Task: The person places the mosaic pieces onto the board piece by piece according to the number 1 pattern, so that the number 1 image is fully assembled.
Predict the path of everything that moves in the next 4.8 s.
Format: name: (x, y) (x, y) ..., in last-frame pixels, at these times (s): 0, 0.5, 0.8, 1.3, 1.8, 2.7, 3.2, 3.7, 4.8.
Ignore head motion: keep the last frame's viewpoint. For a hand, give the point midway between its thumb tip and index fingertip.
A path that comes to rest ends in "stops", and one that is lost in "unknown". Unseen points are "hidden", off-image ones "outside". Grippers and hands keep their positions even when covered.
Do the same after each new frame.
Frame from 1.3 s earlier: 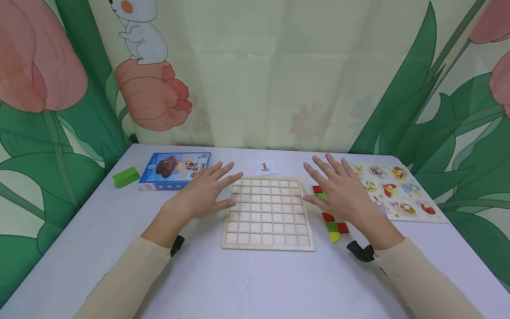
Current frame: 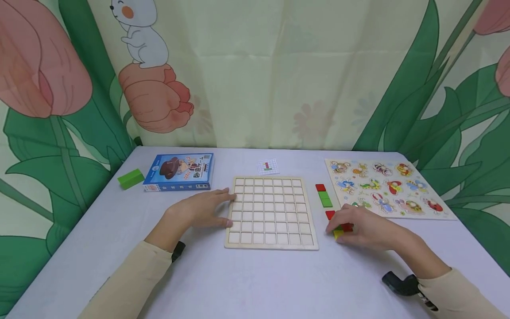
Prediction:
yellow mosaic piece: (338, 234) (341, 234) (340, 232) (339, 231) (340, 231) (309, 202) (291, 189) (268, 178) (258, 187)
right hand: (336, 240) (340, 240) (340, 236) (339, 234) (342, 236) (312, 207) (293, 191) (271, 179) (258, 189)

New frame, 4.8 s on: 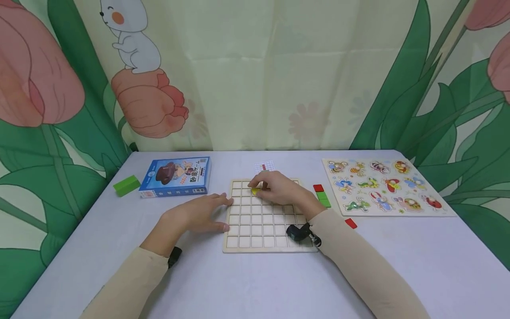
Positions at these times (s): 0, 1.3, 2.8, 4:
right hand: (255, 191) (256, 191) (259, 194) (317, 204)

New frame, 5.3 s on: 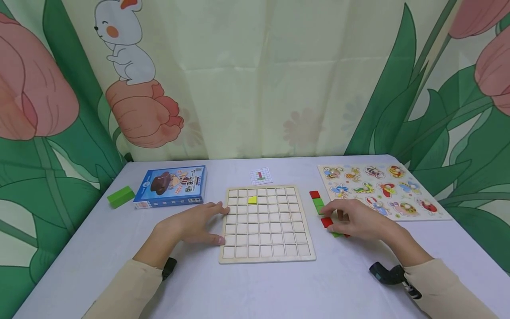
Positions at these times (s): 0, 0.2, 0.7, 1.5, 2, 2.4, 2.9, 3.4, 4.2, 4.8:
red square mosaic tile: (327, 222) (328, 222) (328, 221) (322, 205) (311, 198) (298, 190) (287, 183) (277, 179) (265, 186) (262, 194)
right hand: (327, 224) (328, 224) (328, 224) (324, 208) (312, 200) (300, 192) (288, 185) (278, 182) (267, 188) (263, 196)

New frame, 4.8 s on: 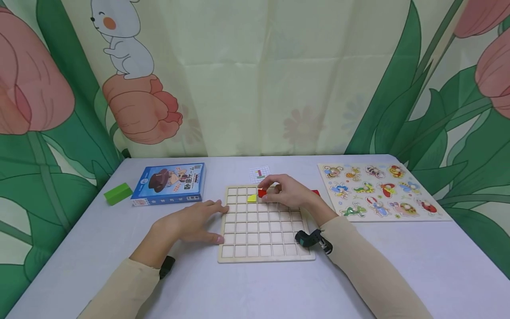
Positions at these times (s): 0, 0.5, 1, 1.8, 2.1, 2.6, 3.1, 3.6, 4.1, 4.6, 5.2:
right hand: (263, 195) (263, 197) (262, 196) (263, 198) (275, 197) (299, 202) (320, 211) (336, 215) (344, 221) (348, 228) (349, 231)

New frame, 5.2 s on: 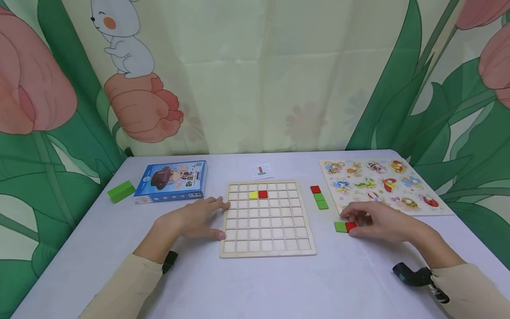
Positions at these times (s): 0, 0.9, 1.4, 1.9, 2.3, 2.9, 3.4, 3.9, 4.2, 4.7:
red square mosaic tile: (351, 226) (324, 199) (311, 196) (296, 192) (287, 189) (273, 190) (267, 193) (264, 197) (264, 201) (263, 202)
right hand: (349, 227) (327, 203) (313, 199) (298, 194) (288, 193) (274, 192) (267, 196) (264, 200) stops

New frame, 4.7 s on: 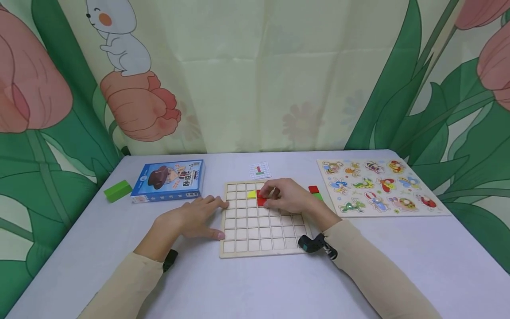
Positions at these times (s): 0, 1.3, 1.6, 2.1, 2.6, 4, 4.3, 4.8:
red square mosaic tile: (313, 189) (313, 189) (313, 189) (313, 189) (313, 190) (313, 183) (314, 184) (304, 185)
right hand: (264, 202) (295, 192) (304, 190) (315, 186) (319, 187) (315, 185) (315, 186) (307, 187)

